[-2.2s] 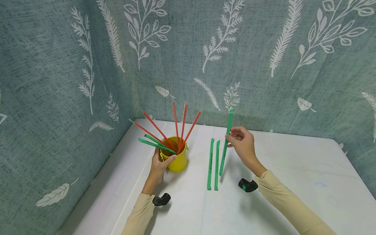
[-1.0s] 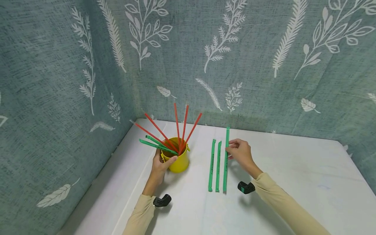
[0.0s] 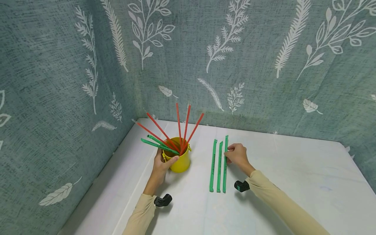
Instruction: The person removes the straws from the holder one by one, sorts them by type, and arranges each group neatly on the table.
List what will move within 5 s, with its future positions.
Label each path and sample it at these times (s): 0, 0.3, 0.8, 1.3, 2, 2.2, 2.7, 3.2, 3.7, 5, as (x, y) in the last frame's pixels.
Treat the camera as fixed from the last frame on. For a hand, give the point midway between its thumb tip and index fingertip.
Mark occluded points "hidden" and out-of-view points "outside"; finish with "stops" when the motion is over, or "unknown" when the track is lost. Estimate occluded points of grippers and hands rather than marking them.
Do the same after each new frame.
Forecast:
right hand: (221, 151) (222, 153) (220, 151) (210, 147) (194, 145) (189, 145) (174, 144) (162, 142) (155, 145) (159, 147)

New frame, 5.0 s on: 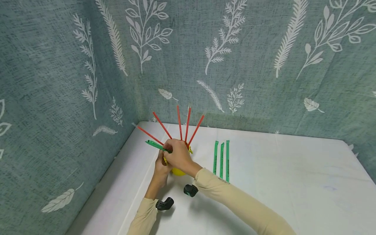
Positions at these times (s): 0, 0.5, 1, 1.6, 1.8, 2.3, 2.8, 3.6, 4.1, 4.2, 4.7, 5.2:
green wrapped straw: (162, 148) (167, 141) (175, 136) (179, 132) (179, 130) (186, 122) (195, 117) (216, 118) (224, 122) (225, 123) (232, 126) (236, 135)
right hand: (160, 150) (163, 142) (170, 135) (173, 129) (175, 126) (181, 119) (192, 113) (212, 113) (220, 116) (221, 117) (227, 120) (232, 125)

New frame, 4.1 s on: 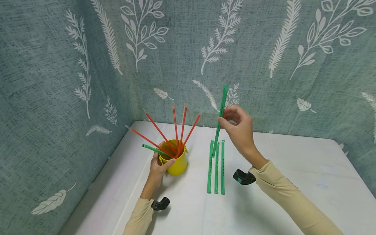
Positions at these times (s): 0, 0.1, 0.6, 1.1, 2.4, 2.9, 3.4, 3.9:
green wrapped straw: (220, 121) (221, 122) (227, 126) (232, 134) (234, 161) (232, 165) (232, 169) (230, 170)
right hand: (216, 116) (217, 116) (223, 119) (228, 125) (229, 147) (227, 151) (227, 155) (225, 156)

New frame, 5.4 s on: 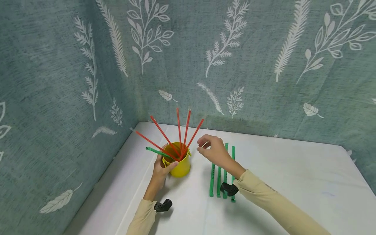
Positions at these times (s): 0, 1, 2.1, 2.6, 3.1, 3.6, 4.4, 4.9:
green wrapped straw: (160, 153) (160, 153) (160, 155) (164, 149) (172, 143) (178, 138) (203, 127) (219, 130)
right hand: (193, 146) (167, 150) (157, 155) (161, 150) (167, 142) (173, 134) (200, 123) (217, 124)

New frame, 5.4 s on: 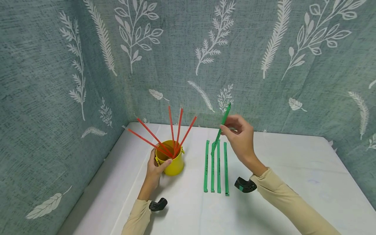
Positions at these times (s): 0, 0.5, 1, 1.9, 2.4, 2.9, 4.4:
green wrapped straw: (221, 129) (237, 136) (239, 157) (235, 165) (233, 166) stops
right hand: (218, 123) (229, 130) (232, 142) (230, 149) (229, 153) (228, 154) (217, 143)

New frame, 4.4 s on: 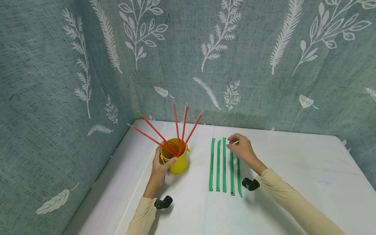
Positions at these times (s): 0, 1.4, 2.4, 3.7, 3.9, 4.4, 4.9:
red straw: (191, 134) (191, 134) (192, 134) (200, 125) (204, 122) (215, 116) (226, 116)
right hand: (223, 142) (196, 127) (184, 131) (202, 116) (207, 112) (217, 107) (227, 106)

